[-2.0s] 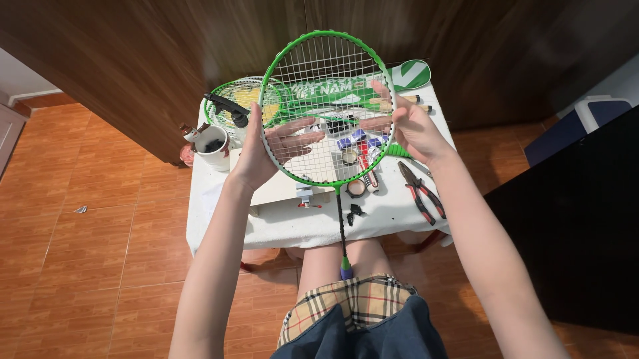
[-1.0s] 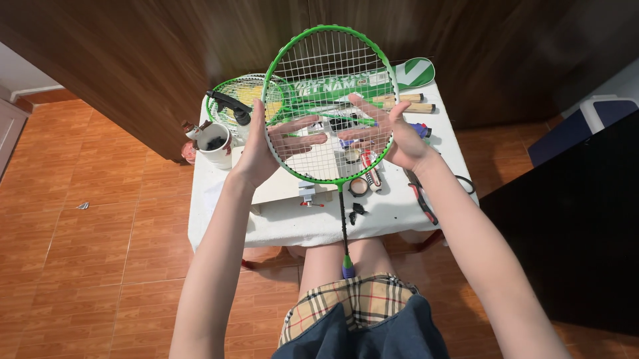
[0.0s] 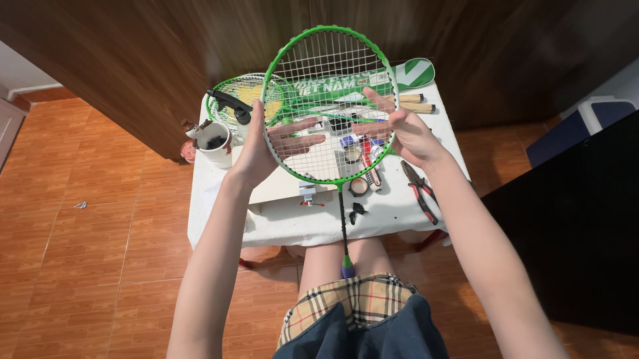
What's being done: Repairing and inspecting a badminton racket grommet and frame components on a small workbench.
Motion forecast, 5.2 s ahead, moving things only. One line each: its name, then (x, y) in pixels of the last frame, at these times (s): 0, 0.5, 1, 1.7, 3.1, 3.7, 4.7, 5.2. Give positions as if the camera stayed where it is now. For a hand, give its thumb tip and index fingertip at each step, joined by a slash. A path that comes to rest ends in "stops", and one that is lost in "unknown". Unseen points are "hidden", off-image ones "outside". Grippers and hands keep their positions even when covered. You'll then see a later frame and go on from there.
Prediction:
left hand: (253, 101)/(317, 121) (258, 98)/(321, 118) (262, 100)/(307, 113) (258, 115)/(299, 128) (258, 116)/(312, 128) (259, 117)/(312, 129) (260, 111)/(310, 125) (262, 111)/(314, 124)
right hand: (399, 109)/(366, 93) (408, 105)/(354, 100) (411, 105)/(356, 100) (404, 104)/(349, 103) (405, 107)/(350, 107) (404, 109)/(362, 102) (401, 121)/(376, 104) (404, 123)/(355, 104)

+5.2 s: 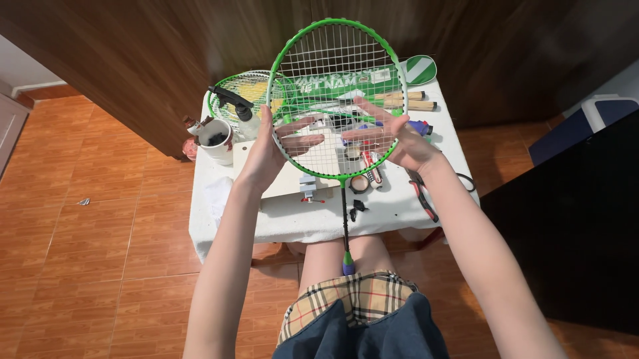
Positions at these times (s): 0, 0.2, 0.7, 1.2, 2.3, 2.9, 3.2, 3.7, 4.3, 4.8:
right hand: (406, 117)/(356, 100) (409, 113)/(355, 98) (412, 120)/(379, 98) (393, 116)/(351, 112) (394, 119)/(352, 108) (405, 114)/(350, 108) (402, 113)/(351, 111) (402, 117)/(362, 108) (412, 111)/(355, 107) (407, 108)/(351, 110)

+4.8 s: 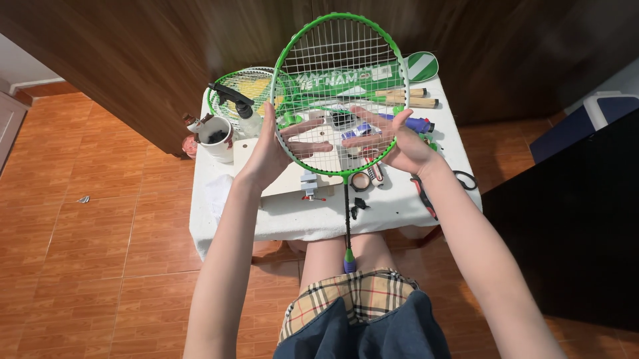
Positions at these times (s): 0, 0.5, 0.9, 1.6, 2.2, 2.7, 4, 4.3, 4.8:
left hand: (267, 103)/(322, 121) (265, 104)/(314, 115) (266, 104)/(314, 113) (266, 105)/(311, 112) (263, 104)/(316, 122) (262, 105)/(310, 114) (266, 113)/(322, 126) stops
right hand: (408, 106)/(352, 108) (403, 107)/(355, 109) (403, 108)/(360, 106) (401, 107)/(355, 109) (400, 108)/(355, 105) (402, 108)/(360, 103) (393, 112)/(350, 114) (395, 109)/(347, 113) (397, 108)/(347, 112)

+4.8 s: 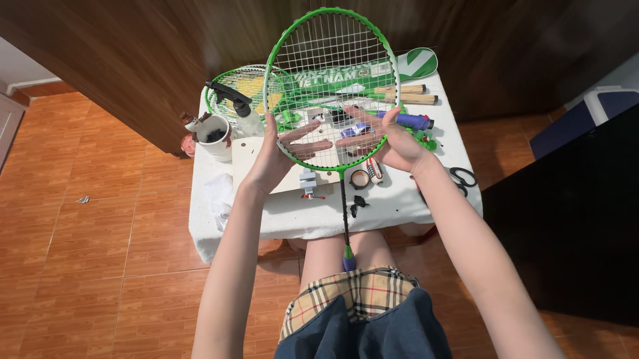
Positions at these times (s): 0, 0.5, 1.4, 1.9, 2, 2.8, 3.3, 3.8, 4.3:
left hand: (267, 113)/(322, 124) (264, 115)/(319, 127) (265, 116)/(323, 127) (264, 116)/(318, 128) (264, 115)/(319, 129) (278, 130)/(301, 164) (278, 129)/(310, 151) (274, 127)/(308, 140) (272, 129)/(305, 136)
right hand: (396, 104)/(345, 108) (392, 106)/(350, 108) (388, 116)/(346, 120) (384, 123)/(350, 119) (385, 125)/(352, 118) (398, 127)/(369, 109) (393, 129)/(368, 109) (383, 122)/(354, 116) (381, 122)/(347, 117)

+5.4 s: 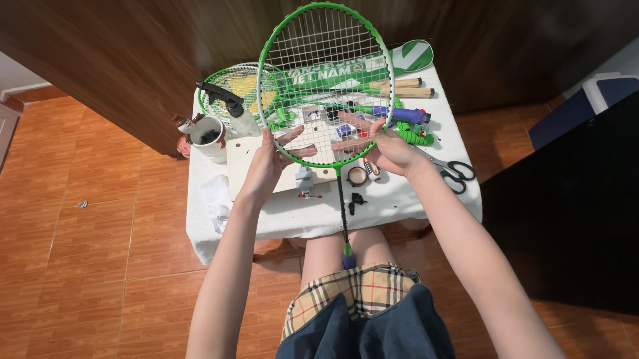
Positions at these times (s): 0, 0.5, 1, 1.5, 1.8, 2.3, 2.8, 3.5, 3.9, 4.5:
green badminton racket with black shaft and purple grip: (327, 101) (325, 100) (324, 102) (326, 102) (326, 102) (325, 102) (324, 103) (317, 100) (329, 48) (366, 6)
left hand: (265, 128)/(301, 129) (264, 127)/(301, 131) (262, 129)/(295, 125) (262, 128)/(307, 128) (262, 129)/(311, 128) (262, 128)/(304, 125) (260, 129)/(303, 128) (255, 129)/(284, 112) (244, 117)/(266, 95) (356, 246)/(344, 235)
right hand: (379, 115)/(339, 114) (374, 119)/(340, 113) (378, 116)/(338, 114) (380, 116)/(337, 114) (380, 116)/(336, 113) (374, 118)/(338, 118) (371, 136)/(350, 115) (346, 190)/(343, 190) (338, 181)/(330, 180) (346, 153)/(331, 142)

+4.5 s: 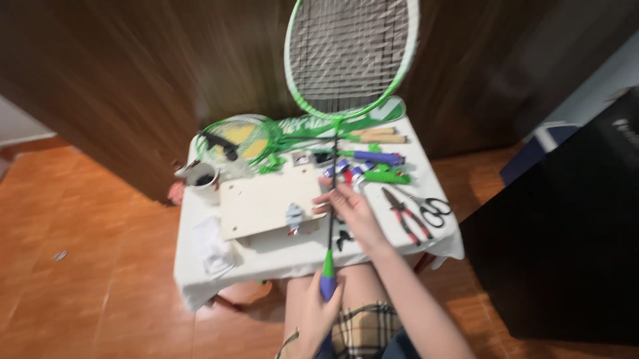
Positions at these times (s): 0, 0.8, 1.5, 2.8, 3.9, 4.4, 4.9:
green badminton racket with black shaft and purple grip: (347, 70) (310, 121) (321, 123) (329, 148) (319, 175) (321, 175) (324, 177)
pliers with red and black handles: (403, 212) (403, 212) (403, 212) (403, 212) (403, 212) (401, 211) (365, 236)
left hand: (346, 280)/(335, 269) (322, 289)/(314, 287) (300, 317)/(291, 314) (291, 345)/(280, 336) (298, 352)/(285, 343) (297, 351)/(285, 346) (294, 346)/(285, 347)
right hand: (333, 190)/(320, 180) (389, 276)/(377, 269) (397, 156)/(386, 149) (411, 137)/(387, 139) (430, 228)/(434, 215) (398, 233)/(411, 225) (385, 238)/(377, 249)

